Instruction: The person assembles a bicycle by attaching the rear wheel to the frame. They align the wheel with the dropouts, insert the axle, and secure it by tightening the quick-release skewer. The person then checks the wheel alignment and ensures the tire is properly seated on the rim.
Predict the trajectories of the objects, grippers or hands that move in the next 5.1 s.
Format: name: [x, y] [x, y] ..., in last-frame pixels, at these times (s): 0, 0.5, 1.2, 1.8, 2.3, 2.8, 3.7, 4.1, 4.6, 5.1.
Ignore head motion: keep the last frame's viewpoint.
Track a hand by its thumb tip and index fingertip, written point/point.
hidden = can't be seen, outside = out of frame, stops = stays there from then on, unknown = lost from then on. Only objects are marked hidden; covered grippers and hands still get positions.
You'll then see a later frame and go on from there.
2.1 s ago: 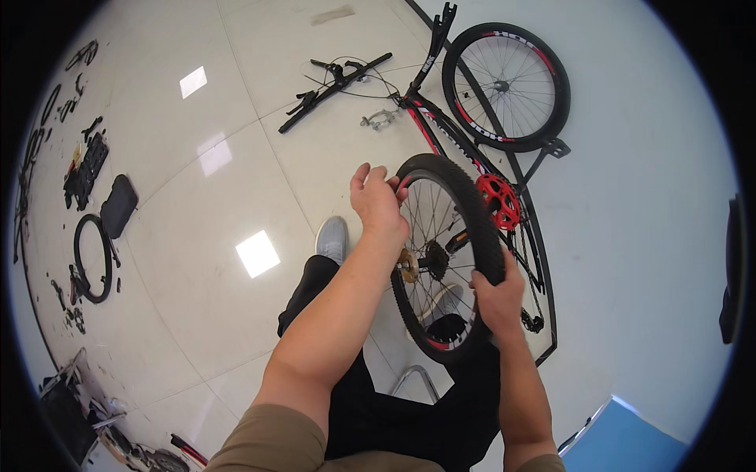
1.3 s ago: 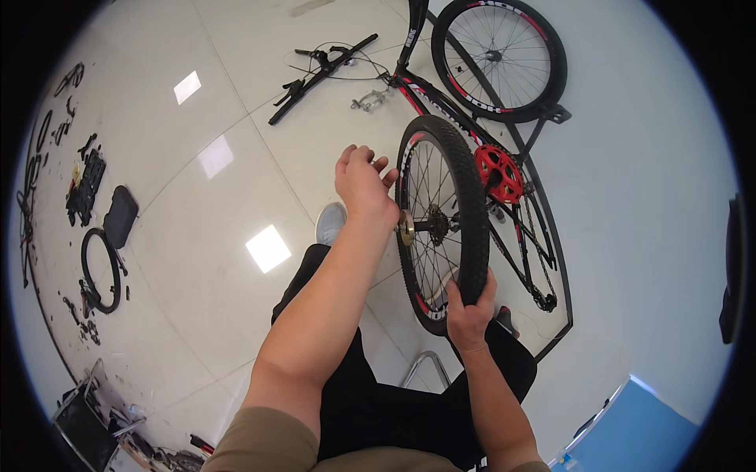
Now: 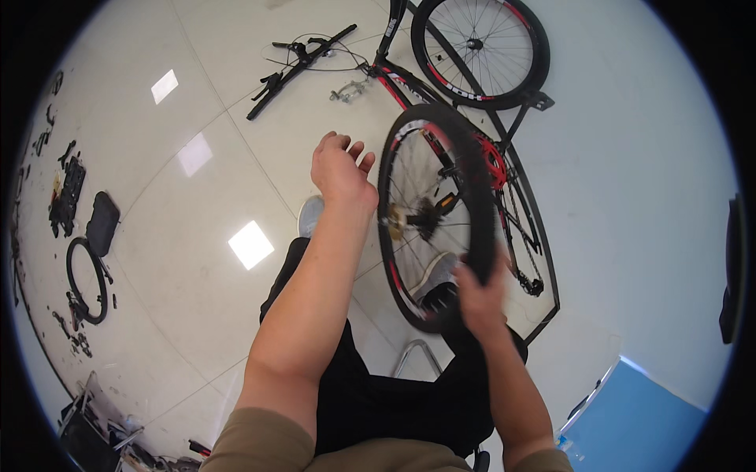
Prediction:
rear bicycle wheel with sprockets: [433, 218] [426, 217] [429, 230] [426, 223] [426, 225] [424, 228] [396, 244] [381, 240] [391, 235] [392, 235]
left hand: [335, 138]/[332, 136] [337, 142]/[331, 138] [344, 145]/[341, 141] [341, 145]/[337, 141] [346, 146]/[344, 139] [350, 143]/[348, 139] [416, 159]/[393, 156] [406, 157]/[402, 156] [412, 150]/[414, 154] [408, 149]/[413, 154]
right hand: [467, 274]/[498, 241] [453, 250]/[483, 225] [456, 262]/[466, 251] [469, 275]/[509, 244] [456, 272]/[485, 251] [455, 236]/[479, 210] [426, 265]/[426, 250] [399, 263]/[395, 239] [402, 264]/[395, 237] [411, 260]/[402, 243]

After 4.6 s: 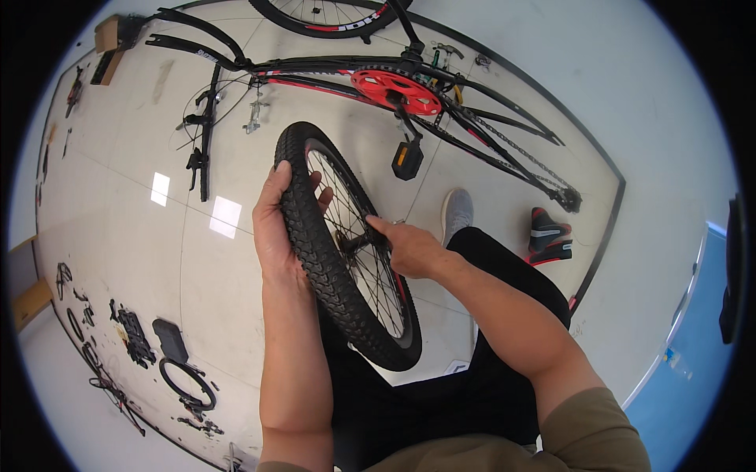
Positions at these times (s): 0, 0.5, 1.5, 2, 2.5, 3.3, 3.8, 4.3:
rear bicycle wheel with sprockets: [348, 244] [347, 245] [362, 247] [337, 231] [333, 230] [341, 235] stops
left hand: [283, 164]/[297, 159] [279, 165]/[295, 160] [298, 180]/[310, 167] [292, 195]/[316, 198] [295, 186]/[294, 167] [268, 170]/[307, 177] stops
right hand: [398, 251]/[379, 223] [403, 244]/[387, 228] [425, 228]/[405, 212] [393, 252]/[378, 215] [401, 256]/[391, 238] [399, 236]/[383, 210] [397, 284]/[375, 249] [395, 252]/[382, 218]

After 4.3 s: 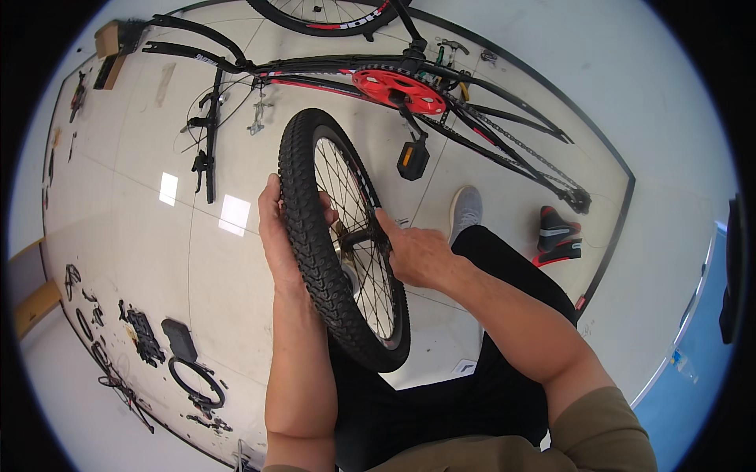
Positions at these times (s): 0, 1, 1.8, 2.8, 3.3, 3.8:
right hand: [400, 255]/[387, 220] [399, 266]/[379, 216] [397, 262]/[389, 225] [395, 265]/[382, 216] [404, 279]/[403, 268] [397, 288]/[382, 239]

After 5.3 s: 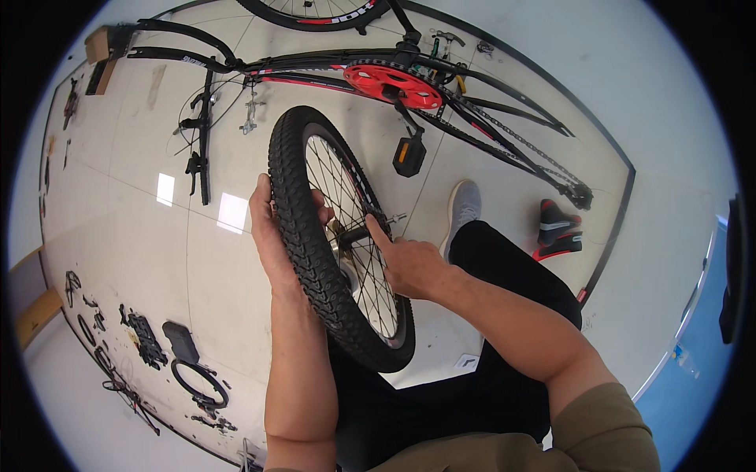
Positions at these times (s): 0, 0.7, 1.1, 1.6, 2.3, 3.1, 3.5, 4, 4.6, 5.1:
rear bicycle wheel with sprockets: [344, 238] [339, 240] [342, 239] [342, 239] [343, 238] [345, 242] [342, 232] [336, 223] [343, 214] [330, 227]
left hand: [261, 178]/[304, 185] [259, 182]/[302, 186] [260, 181]/[304, 185] [260, 178]/[303, 183] [261, 181]/[304, 182] [255, 192]/[299, 191] [229, 197]/[262, 165] [261, 170]/[275, 153] [265, 174]/[282, 156] [234, 205]/[262, 178]
right hand: [395, 268]/[378, 217] [397, 260]/[390, 240] [390, 273]/[370, 234] [383, 263]/[373, 245] [382, 267]/[382, 258] [387, 267]/[392, 262] [377, 222]/[379, 224] [394, 260]/[361, 208] [392, 249]/[365, 211] [338, 298]/[323, 239]

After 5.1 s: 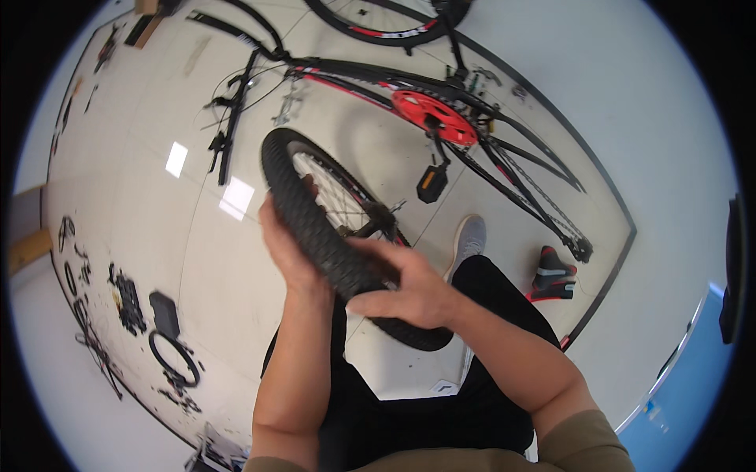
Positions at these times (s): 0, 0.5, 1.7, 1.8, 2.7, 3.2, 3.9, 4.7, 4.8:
rear bicycle wheel with sprockets: [354, 237] [371, 254] [358, 256] stops
left hand: [265, 195]/[296, 175] [285, 185]/[324, 208] [282, 183]/[318, 207] [282, 183]/[317, 206] stops
right hand: [354, 304]/[346, 246] [418, 224]/[419, 218] [407, 226]/[405, 225] [406, 225]/[405, 225] [405, 230]/[401, 221] [405, 228]/[403, 221] [410, 222]/[409, 223] stops

